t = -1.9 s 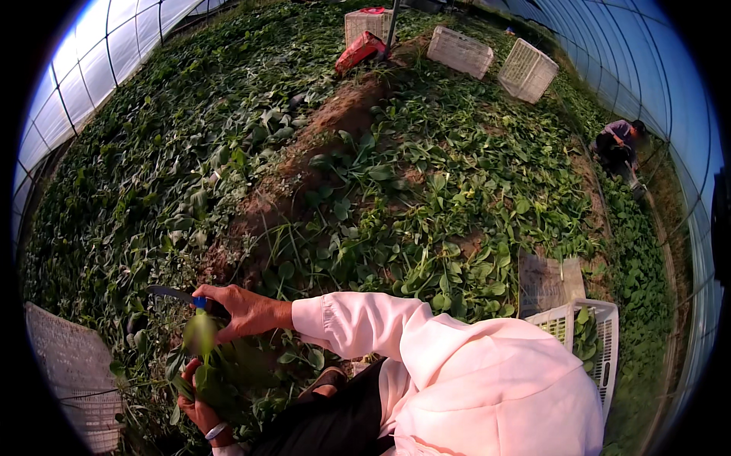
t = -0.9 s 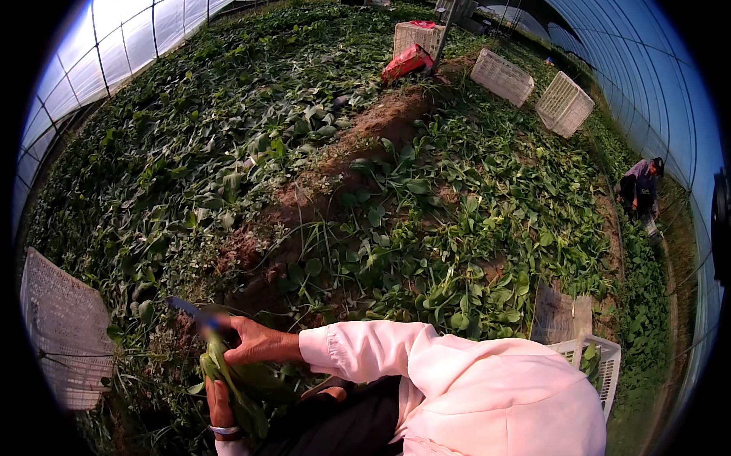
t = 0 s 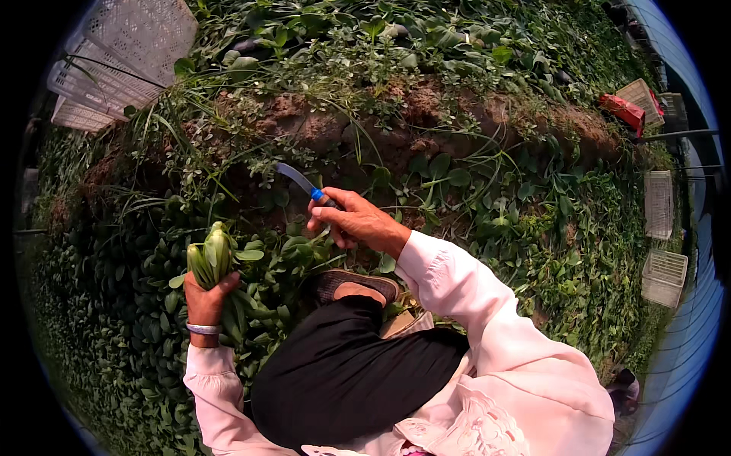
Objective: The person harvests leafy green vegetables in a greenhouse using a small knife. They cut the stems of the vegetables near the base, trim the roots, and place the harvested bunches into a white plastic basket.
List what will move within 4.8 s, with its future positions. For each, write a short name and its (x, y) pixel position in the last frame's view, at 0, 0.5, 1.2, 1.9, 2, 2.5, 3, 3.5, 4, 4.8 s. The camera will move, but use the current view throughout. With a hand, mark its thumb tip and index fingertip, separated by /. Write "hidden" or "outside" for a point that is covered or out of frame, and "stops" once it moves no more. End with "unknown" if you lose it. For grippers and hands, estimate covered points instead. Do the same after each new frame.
small curved knife with blue collar: (312, 192) (273, 219) (250, 227) (251, 229) (253, 228) (256, 205) (275, 226) (267, 211) (239, 239) (256, 217)
bunch of bok choy: (214, 264) (237, 255) (231, 248) (235, 252) (238, 252) (230, 260) (254, 292) (249, 251) (226, 270) (231, 282)
left hand: (230, 278)/(226, 264) (231, 273)/(229, 253) (225, 256)/(224, 243) (231, 267)/(227, 248) (233, 267)/(230, 249) (232, 268)/(226, 247) (255, 282)/(245, 273) (246, 265)/(241, 246) (221, 278)/(216, 264) (231, 283)/(220, 266)
right hand: (311, 215)/(309, 215) (275, 222)/(286, 232) (251, 227)/(259, 231) (251, 231)/(259, 231) (253, 232)/(261, 232) (253, 217)/(260, 224) (270, 240)/(273, 230) (264, 221)/(272, 228) (241, 242)/(248, 240) (254, 230)/(264, 235)

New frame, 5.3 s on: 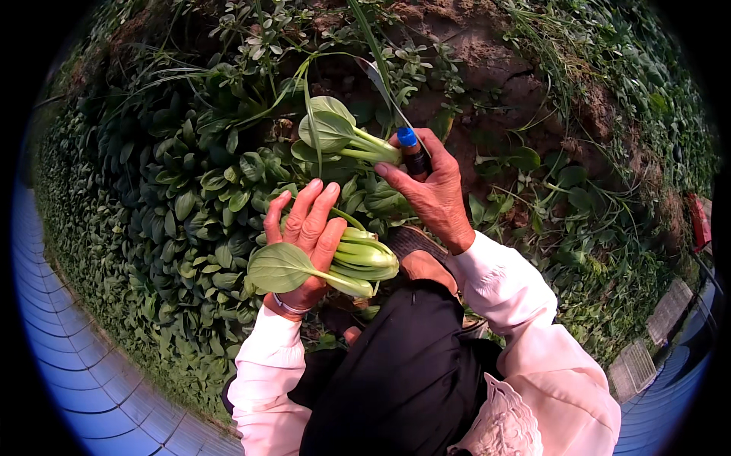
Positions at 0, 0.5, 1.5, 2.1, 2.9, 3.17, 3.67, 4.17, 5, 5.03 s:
small curved knife with blue collar: (405, 136) (412, 134) (294, 125) (293, 120) (319, 125) (317, 115) (124, 360) outside outside outside
bunch of bok choy: (345, 260) (348, 234) (252, 151) (245, 154) (236, 161) (169, 265) (200, 427) outside outside outside
left hand: (341, 234)/(337, 219) (335, 203)/(337, 174) (245, 169)/(241, 143) (239, 177)/(239, 144) (251, 178)/(247, 151) (229, 245)/(210, 220) (211, 388)/(186, 351) outside/(189, 447) outside outside
right hand: (379, 167)/(394, 141) (394, 170)/(395, 160) (294, 132)/(303, 131) (294, 129)/(304, 129) (319, 136)/(328, 135) (307, 152)/(314, 149) (163, 400)/(131, 346) outside/(170, 453) outside outside

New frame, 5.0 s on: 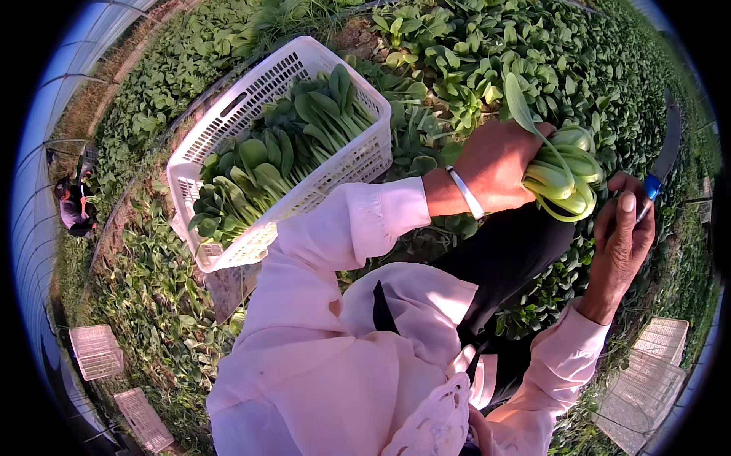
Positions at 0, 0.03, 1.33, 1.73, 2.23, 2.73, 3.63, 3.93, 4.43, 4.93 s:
small curved knife with blue collar: (656, 179) (642, 166) (625, 288) (632, 294) (605, 277) (585, 271) (581, 285) (577, 281) stops
bunch of bok choy: (554, 169) (550, 171) (320, 90) (268, 59) (287, 71) (309, 66) (329, 67) stops
left hand: (544, 187)/(551, 150) (539, 188)/(548, 148) (305, 126)/(313, 98) (256, 73)/(253, 68) (292, 80)/(289, 86) (289, 70)/(282, 84) (311, 79)/(308, 79) (326, 134)/(326, 132) (331, 142)/(326, 141) (330, 140)/(323, 140)
right hand: (630, 190)/(621, 186) (610, 178)/(608, 179) (618, 284)/(613, 291) (623, 290)/(620, 293) (601, 277)/(598, 282) (578, 274)/(577, 278) (572, 288)/(571, 291) (568, 285)/(567, 288) stops

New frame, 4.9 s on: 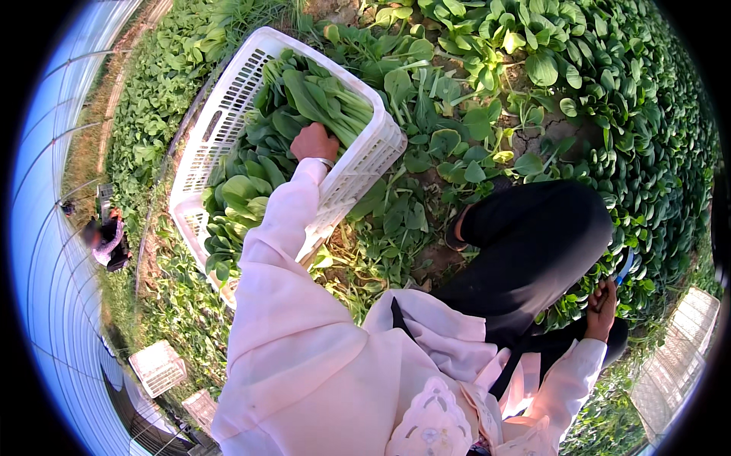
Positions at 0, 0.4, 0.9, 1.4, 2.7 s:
small curved knife with blue collar: (620, 277) (620, 276) (614, 273) (668, 368) (556, 343)
left hand: (332, 136)/(325, 136) (331, 131)/(325, 131) (309, 121)/(306, 123) (434, 45)/(435, 43) (571, 311)/(579, 313)
right hand: (612, 280)/(610, 281) (612, 278)/(610, 279) (610, 278)/(609, 280) (658, 364)/(652, 363) (556, 347)/(547, 346)

